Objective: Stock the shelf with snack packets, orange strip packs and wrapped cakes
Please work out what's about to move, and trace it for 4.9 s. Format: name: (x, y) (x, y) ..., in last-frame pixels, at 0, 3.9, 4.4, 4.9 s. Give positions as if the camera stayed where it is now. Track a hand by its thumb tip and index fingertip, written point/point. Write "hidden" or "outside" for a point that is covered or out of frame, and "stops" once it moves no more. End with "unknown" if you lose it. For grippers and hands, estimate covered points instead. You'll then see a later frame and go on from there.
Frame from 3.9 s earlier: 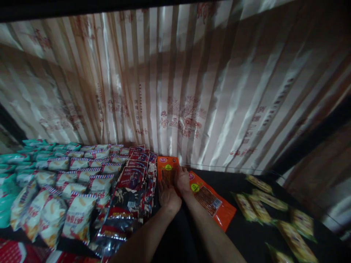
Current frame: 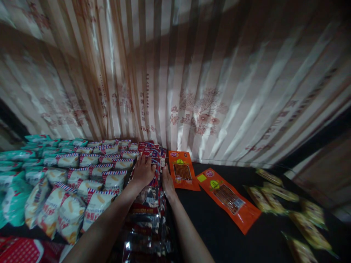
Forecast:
orange strip snack pack: hidden (177, 259) (188, 190) (183, 181)
left hand: (154, 165)/(150, 157) outside/(165, 241) (185, 200)/(178, 190) unknown
right hand: (166, 166)/(166, 163) outside (203, 199)/(203, 198) (196, 187)/(199, 185)

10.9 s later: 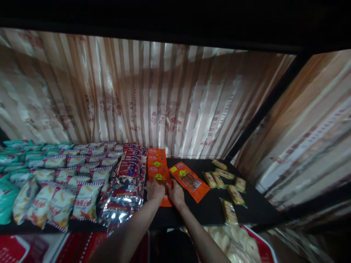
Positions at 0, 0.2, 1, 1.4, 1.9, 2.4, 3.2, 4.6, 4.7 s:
orange strip snack pack: (189, 181) (189, 181) (189, 181) (189, 181) (189, 181) (189, 181) (189, 181) (190, 191) (191, 193)
orange strip snack pack: (160, 183) (160, 182) (161, 184) (161, 184) (161, 181) (161, 180) (161, 178) (158, 161) (158, 161)
left hand: (159, 186)/(155, 180) (160, 186)/(155, 180) (160, 182)/(154, 172) (159, 181)/(154, 172) (161, 177)/(155, 170) (159, 176)/(154, 169) (159, 174)/(153, 168) (189, 180)/(188, 179) (188, 179)/(188, 179)
right hand: (169, 184)/(169, 181) (169, 181)/(170, 177) (167, 165)/(169, 162) (166, 164)/(166, 164) (168, 162)/(167, 162) (167, 162)/(167, 161) (167, 159)/(167, 159) unknown

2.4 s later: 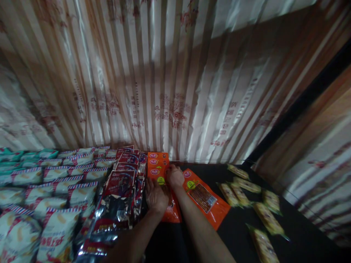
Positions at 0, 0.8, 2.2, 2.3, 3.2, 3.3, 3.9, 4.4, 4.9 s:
orange strip snack pack: (203, 197) (203, 197) (204, 216) (205, 220) (171, 202) (168, 200) (163, 198) (164, 199) (162, 201)
orange strip snack pack: (163, 193) (163, 190) (159, 167) stops
left hand: (161, 190)/(154, 180) (160, 188)/(153, 178) (202, 202)/(199, 197) (201, 201)/(200, 197) unknown

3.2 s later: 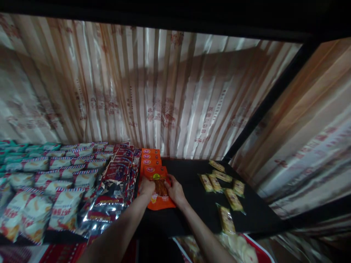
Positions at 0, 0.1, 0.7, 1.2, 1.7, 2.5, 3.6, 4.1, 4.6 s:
orange strip snack pack: (159, 188) (157, 186) (153, 185) (154, 186) (152, 187) (151, 184) stops
orange strip snack pack: hidden hidden hidden hidden hidden hidden hidden outside (96, 262)
right hand: (166, 181)/(167, 175) (164, 180)/(164, 173) (160, 182)/(159, 176) (160, 181)/(159, 176) (159, 180)/(159, 176) outside outside outside (111, 248)/(117, 247)

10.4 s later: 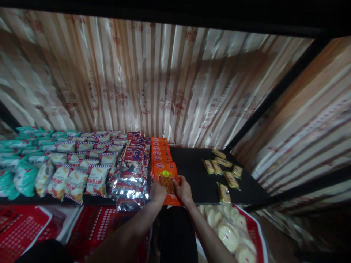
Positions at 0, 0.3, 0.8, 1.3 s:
right hand: (175, 179)/(175, 178) (174, 176)/(174, 173) (174, 177)/(175, 172) (169, 171)/(168, 165)

